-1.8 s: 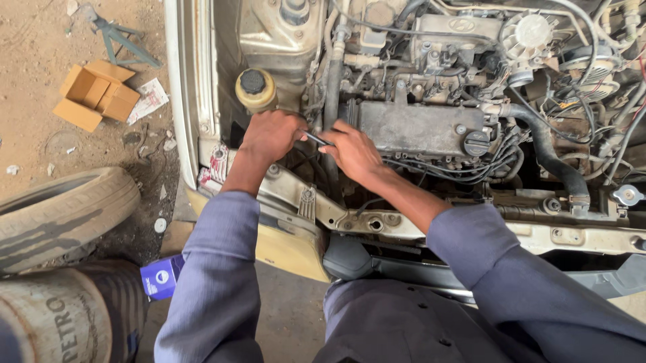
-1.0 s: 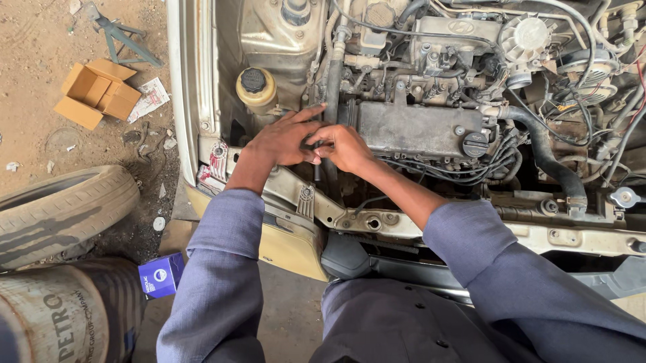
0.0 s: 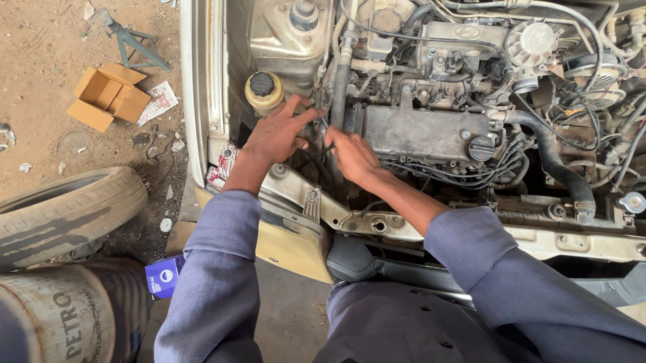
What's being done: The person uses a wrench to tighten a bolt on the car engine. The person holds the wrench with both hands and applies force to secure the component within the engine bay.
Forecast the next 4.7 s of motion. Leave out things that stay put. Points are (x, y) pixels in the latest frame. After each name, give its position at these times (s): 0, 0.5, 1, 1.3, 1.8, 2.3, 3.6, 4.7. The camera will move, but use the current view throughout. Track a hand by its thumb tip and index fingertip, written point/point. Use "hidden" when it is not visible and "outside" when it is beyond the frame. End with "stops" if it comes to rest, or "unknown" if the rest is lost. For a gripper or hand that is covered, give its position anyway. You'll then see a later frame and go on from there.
dark metal socket wrench: (327, 133) (319, 140) (325, 162) (318, 142) (318, 144) (321, 142) (322, 146) (328, 141)
left hand: (306, 150)/(320, 117) (311, 143)/(310, 138) (319, 161)/(332, 122) (311, 137)/(311, 130) (314, 147)/(327, 116) (309, 141)/(313, 136) (318, 151)/(315, 140) (315, 148)/(325, 120)
right hand: (338, 154)/(331, 142) (325, 142)/(333, 148) (322, 150)/(318, 148) (325, 150)/(322, 135) (319, 151)/(320, 145) (331, 152)/(330, 138) (328, 154)/(327, 139) (337, 147)/(333, 133)

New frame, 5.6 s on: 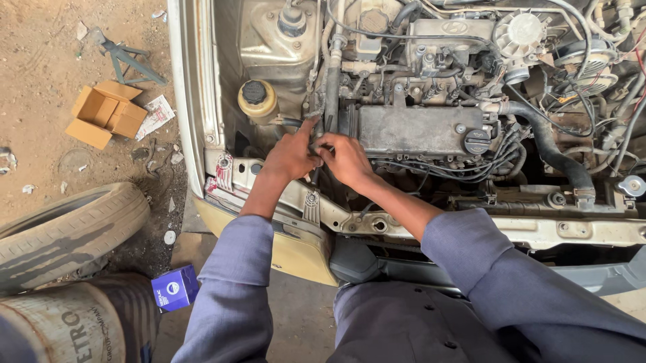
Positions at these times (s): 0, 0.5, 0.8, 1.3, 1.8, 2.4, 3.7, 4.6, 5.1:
dark metal socket wrench: (318, 164) (308, 147) (310, 148) (315, 141) (312, 147) (310, 154) stops
left hand: (318, 164)/(315, 118) (296, 148)/(293, 144) (307, 153)/(300, 147) (303, 157)/(305, 123) (310, 159)/(306, 142) (298, 155)/(307, 145) (303, 153)/(302, 148) (306, 162)/(296, 154) (303, 157)/(314, 129)
right hand: (319, 149)/(318, 143) (322, 156)/(318, 140) (313, 150)/(313, 136) (328, 154)/(321, 136) (313, 146)/(319, 141) (330, 161)/(317, 147) (316, 154)/(319, 144) (314, 159)/(313, 156) (313, 161)/(308, 156)

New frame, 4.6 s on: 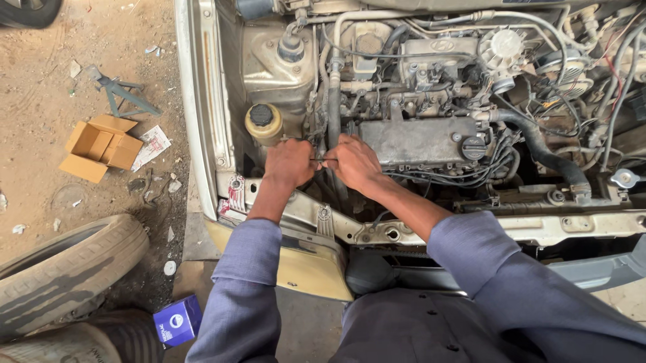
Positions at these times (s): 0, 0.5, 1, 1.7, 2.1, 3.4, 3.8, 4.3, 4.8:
dark metal socket wrench: (321, 160) (321, 162) (323, 154) (317, 156) (319, 155) (319, 166) (322, 159) (305, 183) (319, 161)
left hand: (317, 169)/(307, 163) (316, 164)/(325, 137) (314, 159)/(307, 139) (312, 159)/(317, 139) (319, 172)/(311, 169) (324, 171)/(312, 183) (310, 140)/(313, 129) (343, 160)/(358, 150) (321, 155)/(316, 147)
right hand: (327, 165)/(325, 163) (326, 168)/(320, 163) (326, 159)/(322, 149) (333, 162)/(325, 148) (326, 157)/(325, 158) (320, 154)/(330, 150) (329, 162)/(315, 147) (328, 180)/(298, 180) (323, 223)/(310, 189)

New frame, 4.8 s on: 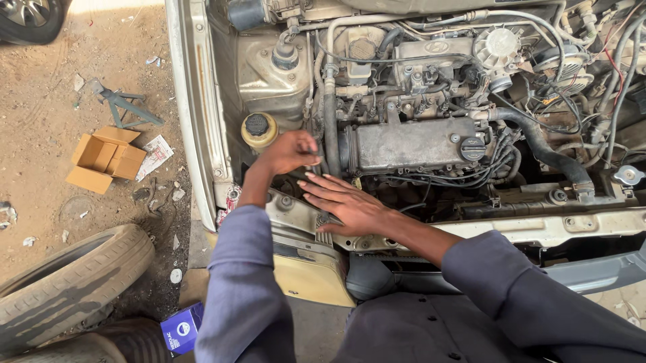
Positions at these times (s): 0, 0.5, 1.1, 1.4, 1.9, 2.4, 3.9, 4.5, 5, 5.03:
dark metal socket wrench: (316, 166) (317, 185) (320, 174) (321, 170) (329, 169) (329, 182) (324, 183) (340, 176) (322, 181) (320, 179)
left hand: (316, 160)/(312, 153) (311, 186)/(293, 189) (350, 191)/(355, 189) (328, 163)/(333, 157) (311, 242)/(320, 239) (334, 172)/(337, 170) (328, 178)/(337, 169) (324, 201)/(327, 192) (334, 171)/(326, 169) (331, 168)/(322, 166)
right hand: (319, 230)/(305, 195) (325, 172)/(334, 143) (275, 176)/(264, 154) (269, 215)/(258, 201) (280, 212)/(261, 199) (282, 217)/(280, 207) (248, 234)/(234, 212) (268, 240)/(246, 222) (284, 235)/(268, 225) (290, 232)/(275, 220)

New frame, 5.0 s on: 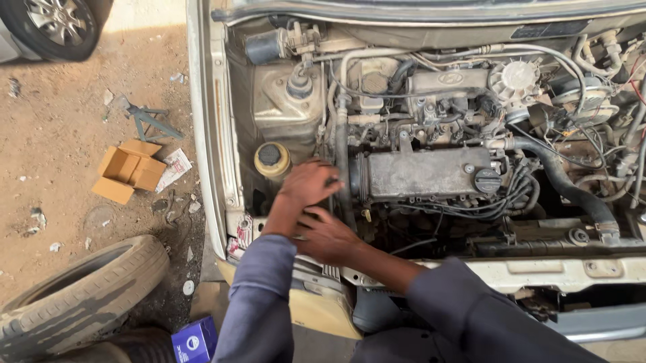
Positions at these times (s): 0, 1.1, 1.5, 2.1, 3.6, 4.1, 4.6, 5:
dark metal socket wrench: (330, 199) (323, 203) (321, 205) (333, 200) (324, 195) (338, 195) (322, 204) (310, 213)
left hand: (341, 188)/(333, 185) (370, 214)/(372, 211) (324, 192)/(333, 176) (300, 212)/(310, 212) (326, 191)/(340, 182) (323, 260)/(330, 257) (330, 194)/(332, 195) (294, 210)/(291, 216)
right hand: (298, 252)/(283, 239) (270, 188)/(273, 172) (269, 271)/(259, 256) (279, 264)/(272, 260) (266, 256)/(256, 240) (288, 253)/(271, 241) (279, 253)/(275, 242) (318, 194)/(320, 178)

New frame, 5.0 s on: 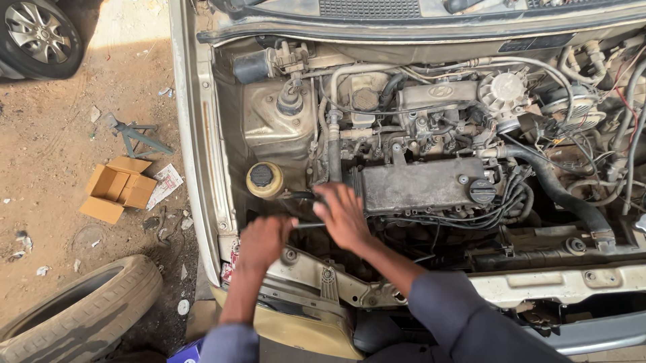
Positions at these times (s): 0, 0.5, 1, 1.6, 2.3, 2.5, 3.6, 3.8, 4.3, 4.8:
dark metal socket wrench: (309, 225) (320, 215) (331, 205) (330, 221) (328, 239) (329, 236) (334, 212) (341, 215) (293, 227) (316, 222)
left hand: (293, 222)/(289, 228) (358, 218)/(366, 215) (359, 242)/(361, 239) (366, 217)/(371, 217) (318, 251)/(327, 264) (364, 254)/(367, 258) (346, 218)/(349, 208) (348, 217)/(349, 209) (285, 214)/(282, 219) (372, 239)/(374, 239)
right hand: (316, 206)/(318, 188) (260, 225)/(259, 202) (266, 260)/(253, 243) (283, 268)/(265, 253) (311, 183)/(316, 167) (278, 205)/(280, 185) (280, 278)/(275, 265) (283, 283)/(277, 270) (301, 251)/(298, 238) (284, 204)/(284, 184)

